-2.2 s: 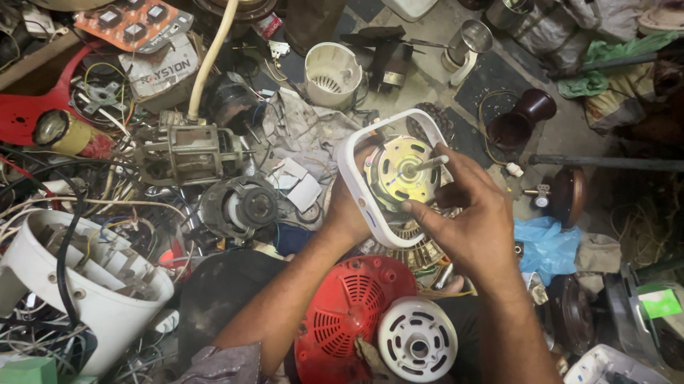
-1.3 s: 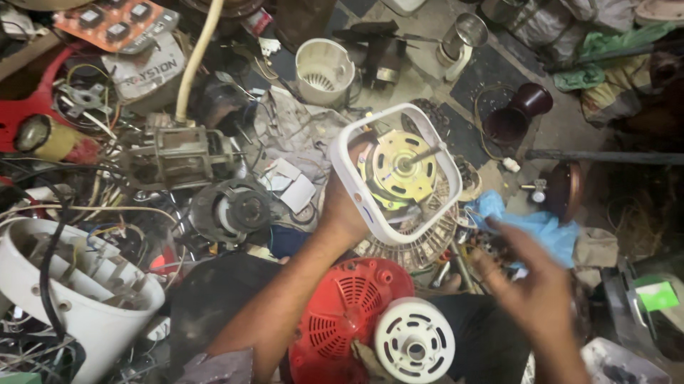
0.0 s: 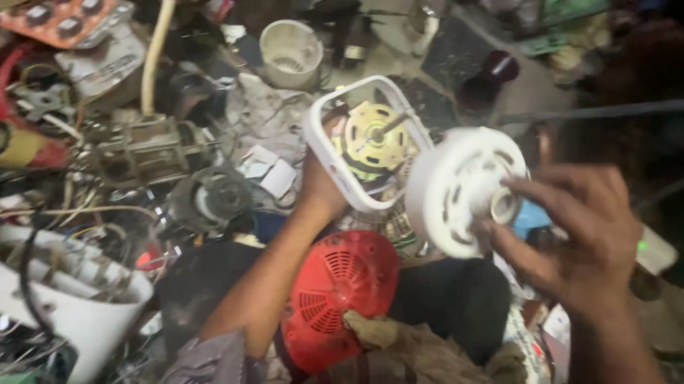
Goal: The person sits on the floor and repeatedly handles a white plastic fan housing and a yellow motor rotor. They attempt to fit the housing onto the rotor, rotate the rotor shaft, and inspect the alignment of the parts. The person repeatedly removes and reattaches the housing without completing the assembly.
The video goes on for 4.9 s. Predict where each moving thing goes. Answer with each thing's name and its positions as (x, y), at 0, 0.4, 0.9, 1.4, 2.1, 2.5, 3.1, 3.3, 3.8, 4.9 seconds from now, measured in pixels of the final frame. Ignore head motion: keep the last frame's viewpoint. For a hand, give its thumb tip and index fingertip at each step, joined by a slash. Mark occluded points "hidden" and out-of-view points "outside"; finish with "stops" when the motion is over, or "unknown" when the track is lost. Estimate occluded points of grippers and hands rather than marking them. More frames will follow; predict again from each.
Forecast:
yellow fan motor with white square frame: (371, 142) (359, 147) (361, 155) (364, 159) (369, 153) (368, 148) (371, 151) stops
round white slotted motor housing: (468, 193) (445, 131) (423, 109) (402, 118) (390, 128) (391, 122) (386, 117) (382, 117) (382, 138) (386, 139)
left hand: (382, 160)/(361, 118) (385, 176)/(361, 123) (386, 183)/(361, 125) (389, 177)/(367, 126) (385, 165)/(363, 114) (384, 167)/(358, 112) (382, 171)/(355, 116) (382, 172)/(355, 115) (376, 163)/(359, 122) (383, 176)/(361, 121)
right hand: (490, 230)/(517, 190) (464, 156)/(489, 110) (448, 90)/(471, 92) (422, 121)/(444, 89) (404, 149)/(421, 105) (399, 148)/(413, 107) (398, 148)/(411, 106) (392, 148)/(406, 105) (465, 103)/(457, 72) (415, 164)/(429, 149)

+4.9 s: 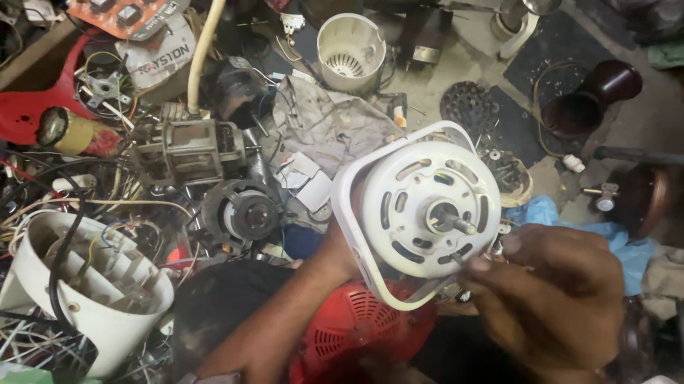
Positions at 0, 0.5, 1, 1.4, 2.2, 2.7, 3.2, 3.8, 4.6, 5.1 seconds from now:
yellow fan motor with white square frame: (410, 214) (409, 215) (402, 223) (399, 225) (401, 224) (406, 221) (404, 221) (405, 220) (420, 221) (422, 219)
round white slotted motor housing: (430, 209) (425, 213) (417, 219) (416, 220) (414, 220) (415, 218) (414, 217) (412, 218) (436, 218) (442, 219)
left hand: (418, 245)/(403, 173) (418, 242)/(410, 188) (421, 240)/(415, 172) (427, 253)/(425, 173) (425, 249)/(422, 174) (422, 239)/(415, 178) (424, 244)/(416, 175) (419, 236)/(414, 180) (415, 244)/(403, 166) (422, 242)/(403, 165)
right hand: (459, 265)/(482, 260) (417, 254)/(420, 244) (412, 251)/(406, 232) (411, 253)/(404, 233) (412, 260)/(394, 235) (410, 258)/(397, 230) (409, 258)/(399, 230) (409, 257)/(398, 230) (432, 247)/(416, 224) (433, 246)/(421, 225)

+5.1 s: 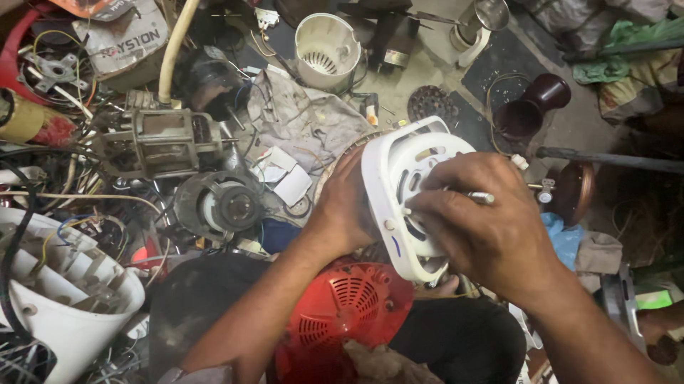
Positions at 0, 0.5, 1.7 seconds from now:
left hand: (405, 222)/(390, 148) (405, 218)/(391, 152) (405, 220)/(399, 161)
right hand: (424, 221)/(417, 199) (415, 216)/(417, 196) (414, 262)/(414, 205)

